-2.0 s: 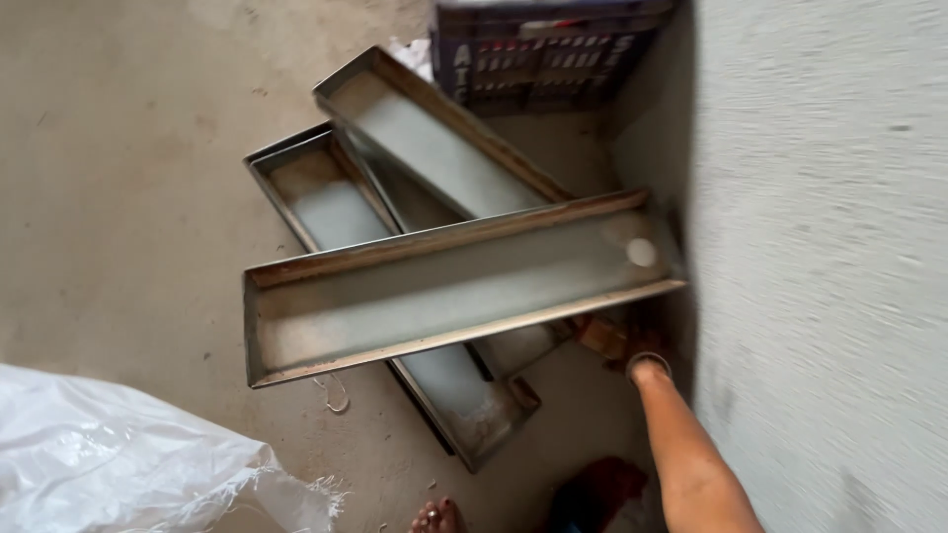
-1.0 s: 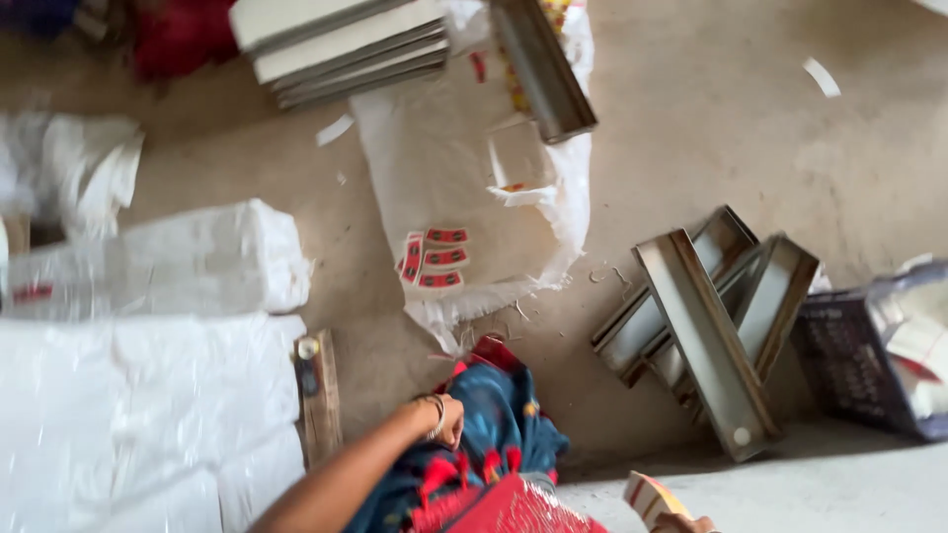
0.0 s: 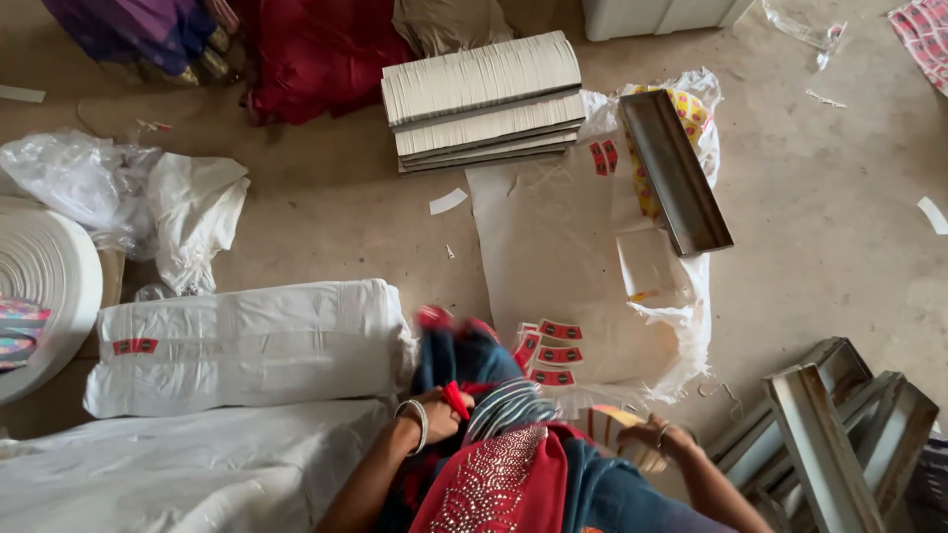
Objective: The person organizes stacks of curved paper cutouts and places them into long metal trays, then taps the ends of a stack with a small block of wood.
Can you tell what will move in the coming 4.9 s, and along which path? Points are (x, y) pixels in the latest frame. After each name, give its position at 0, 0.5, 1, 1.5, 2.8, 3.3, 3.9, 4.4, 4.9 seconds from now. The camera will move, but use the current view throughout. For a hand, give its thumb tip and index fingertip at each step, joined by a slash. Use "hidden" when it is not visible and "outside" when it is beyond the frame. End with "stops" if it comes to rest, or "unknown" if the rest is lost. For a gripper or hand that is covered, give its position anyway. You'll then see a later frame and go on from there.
small block wrapped in red and yellow bands: (619, 434) (632, 222) (553, 113) (481, 137) (420, 227) (411, 221) stops
small fanned bunch of red paper cutouts: (526, 343) (526, 343) (526, 343) (526, 343) (526, 343) (500, 304) (487, 300) (463, 322) hidden
left hand: (458, 418)/(467, 414) (485, 267)/(491, 265) (524, 177)/(521, 172) (531, 158)/(522, 151) (493, 308)/(489, 332) (492, 302)/(488, 321) (495, 303)/(494, 312) (482, 312)/(477, 323) (544, 351)/(544, 356)
right hand: (619, 440)/(633, 430) (635, 227)/(635, 226) (557, 108)/(571, 91) (484, 138)/(466, 120) (427, 219)/(423, 215) (408, 222)/(397, 222) (491, 280)/(489, 278) (476, 321)/(473, 325) (521, 343)/(523, 345)

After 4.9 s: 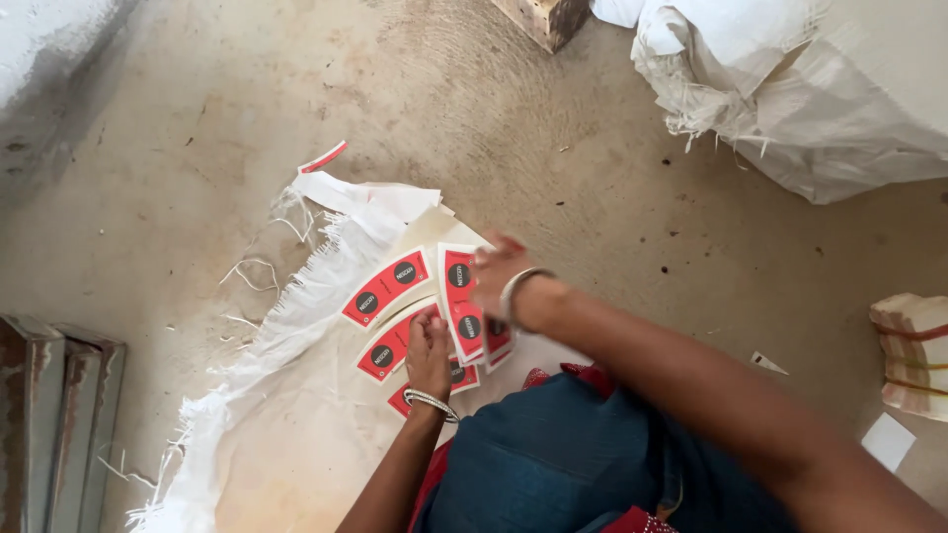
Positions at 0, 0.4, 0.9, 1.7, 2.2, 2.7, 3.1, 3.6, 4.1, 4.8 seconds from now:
stack of red curved paper cutouts: (464, 302) (464, 302) (463, 308) (458, 311) (533, 281) (707, 255) (666, 262) (664, 255) (688, 264) (734, 246)
left hand: (437, 323)/(433, 312) (461, 315)/(435, 294) (458, 319)/(438, 293) (461, 325)/(438, 295) (465, 323)/(439, 290) (661, 303)/(672, 203) (648, 296)/(674, 223) (635, 300)/(658, 222) (631, 306)/(709, 229) (703, 227)/(702, 183)
right hand: (491, 301)/(484, 300) (484, 305)/(502, 281) (455, 318)/(493, 282) (452, 313)/(490, 275) (529, 276)/(519, 266) (701, 296)/(742, 249) (656, 313)/(680, 227) (661, 306)/(672, 223) (678, 290)/(758, 262) (792, 256)/(794, 221)

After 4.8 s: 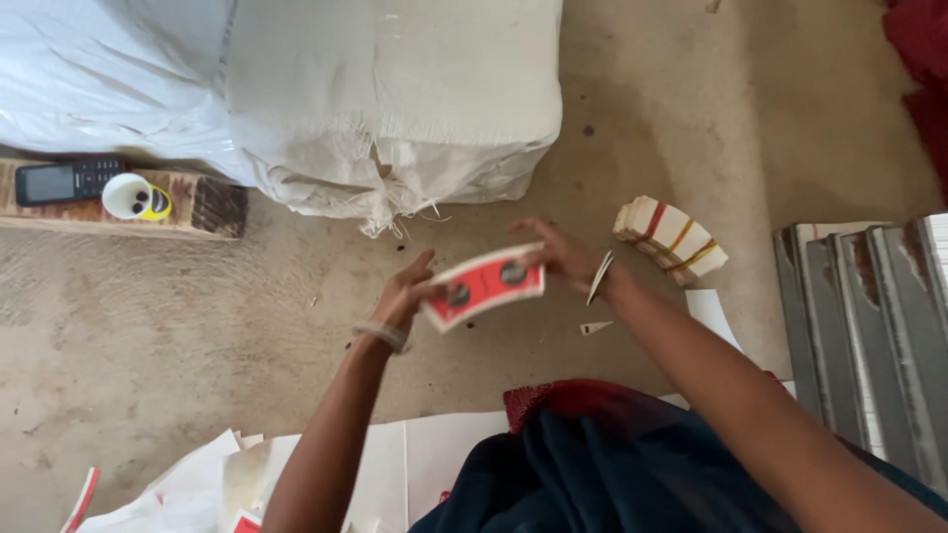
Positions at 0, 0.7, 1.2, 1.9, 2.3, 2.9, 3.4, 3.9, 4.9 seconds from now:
small block wrapped in red and yellow bands: (671, 240) (671, 240) (668, 208) (649, 198) stops
stack of red curved paper cutouts: (484, 286) (515, 221) stops
stack of red curved paper cutouts: outside outside outside outside outside (408, 428) (382, 250) stops
stack of red curved paper cutouts: outside outside outside outside outside outside outside outside (534, 269)
left hand: (449, 292)/(431, 251) (458, 218)/(433, 206) outside outside outside outside outside outside outside
right hand: (521, 265)/(510, 230) (560, 218)/(591, 179) (647, 210)/(673, 192) outside/(429, 512) outside/(401, 497) (439, 362)/(426, 383) (414, 222)/(415, 216) outside/(346, 510) (568, 250)/(560, 241)

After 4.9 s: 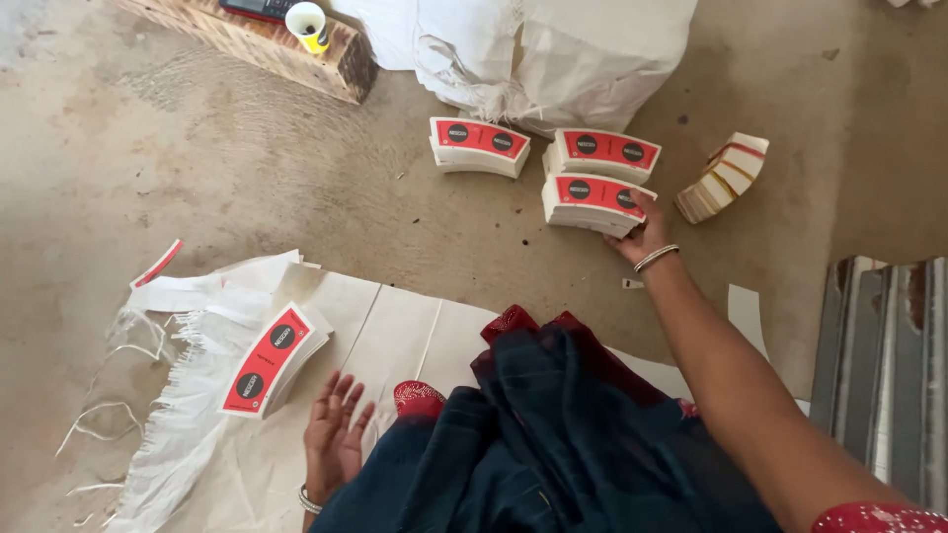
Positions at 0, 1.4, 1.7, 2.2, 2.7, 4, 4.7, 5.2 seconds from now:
stack of red curved paper cutouts: (271, 360) (378, 351) (385, 352) (470, 187) (457, 183) stops
left hand: (325, 400)/(330, 379) (368, 396)/(332, 337) (370, 390)/(339, 328) (445, 192)/(418, 181) (461, 235)/(459, 207) (696, 468)/(722, 490) (459, 414)/(506, 434) (558, 467)/(586, 463)
right hand: (635, 191)/(627, 192) (406, 371)/(384, 311) (423, 361)/(409, 306) (496, 183)/(502, 179) (700, 378)/(694, 360) outside outside outside

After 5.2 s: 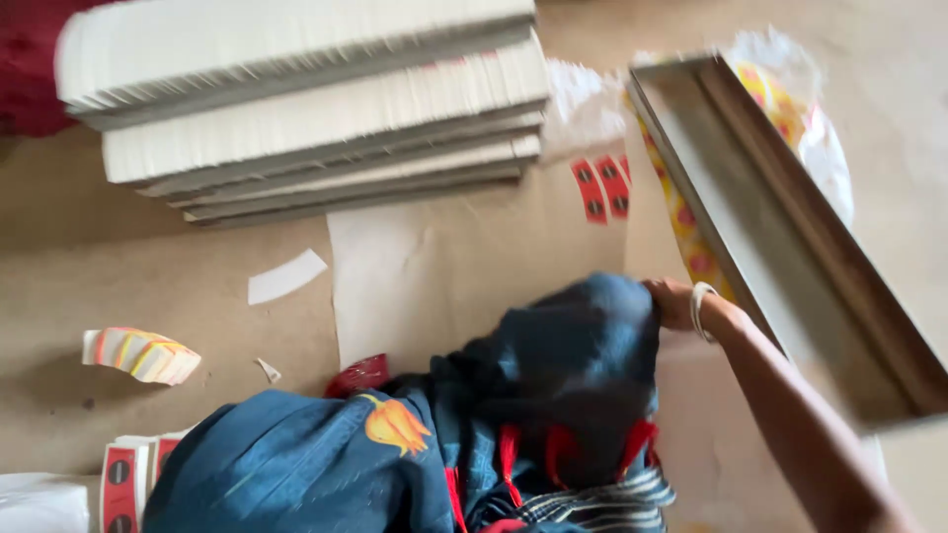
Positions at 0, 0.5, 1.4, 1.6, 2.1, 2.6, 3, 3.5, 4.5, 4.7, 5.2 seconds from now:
long metal tray filled with paper cutouts: (296, 47) (296, 47) (316, 95) (355, 203) (413, 283) (413, 277) (400, 276) (400, 276) (400, 276) (410, 265) (393, 264)
left hand: (387, 487)/(386, 448) (185, 298)/(193, 299) (92, 109)/(118, 117) (96, 230)/(102, 243) (244, 279)/(242, 297) (327, 274)/(300, 245) (387, 395)/(396, 359) (414, 421)/(427, 418) (317, 290)/(321, 291) (241, 278)/(231, 296) (187, 321)/(195, 326)
right hand: (632, 311)/(617, 287) (541, 44)/(543, 38) outside/(561, 15) (610, 110)/(622, 120) (577, 207)/(592, 224) (579, 251)/(587, 253) (551, 321)/(570, 316) (509, 363)/(512, 334) (531, 277)/(535, 273) (573, 205)/(583, 215) (618, 213)/(611, 226)

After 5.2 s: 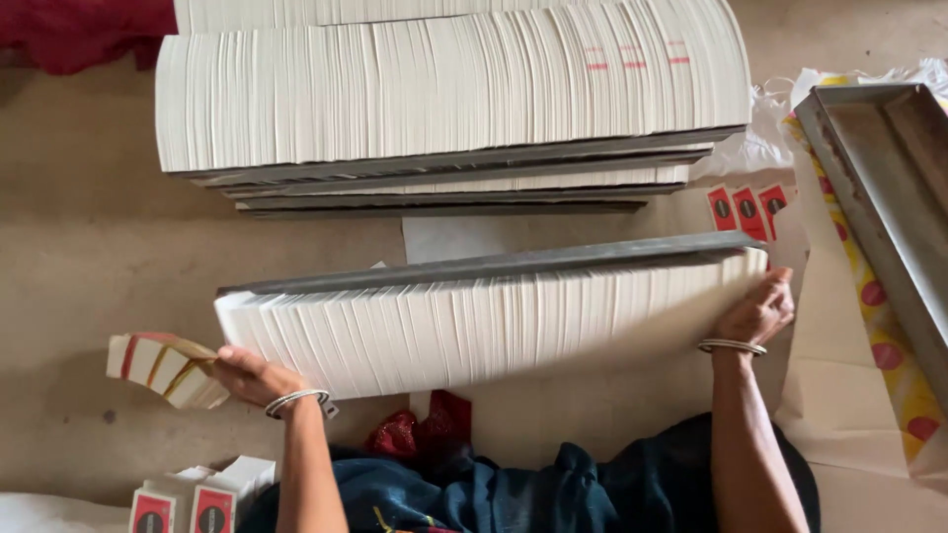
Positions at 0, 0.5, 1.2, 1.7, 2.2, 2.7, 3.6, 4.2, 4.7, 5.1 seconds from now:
stack of red curved paper cutouts: (216, 508) (216, 508) (216, 508) (216, 508) (216, 508) (216, 508) (216, 508) (242, 514) outside (356, 485)
long metal tray filled with paper cutouts: (496, 317) (497, 342) (490, 334) (491, 363) stops
left hand: (223, 352)/(229, 349) (228, 388)/(233, 363) (233, 368)/(219, 374) (346, 321)/(306, 325) (499, 352)/(492, 312) (499, 345)/(496, 311) outside outside outside outside/(304, 526)
right hand: (776, 278)/(751, 286) (796, 317)/(790, 295) (768, 303)/(743, 288) (680, 297)/(713, 285) (529, 332)/(541, 290) (512, 343)/(511, 303) (499, 345)/(508, 303) (218, 499)/(240, 465) outside/(210, 525) outside/(396, 474)

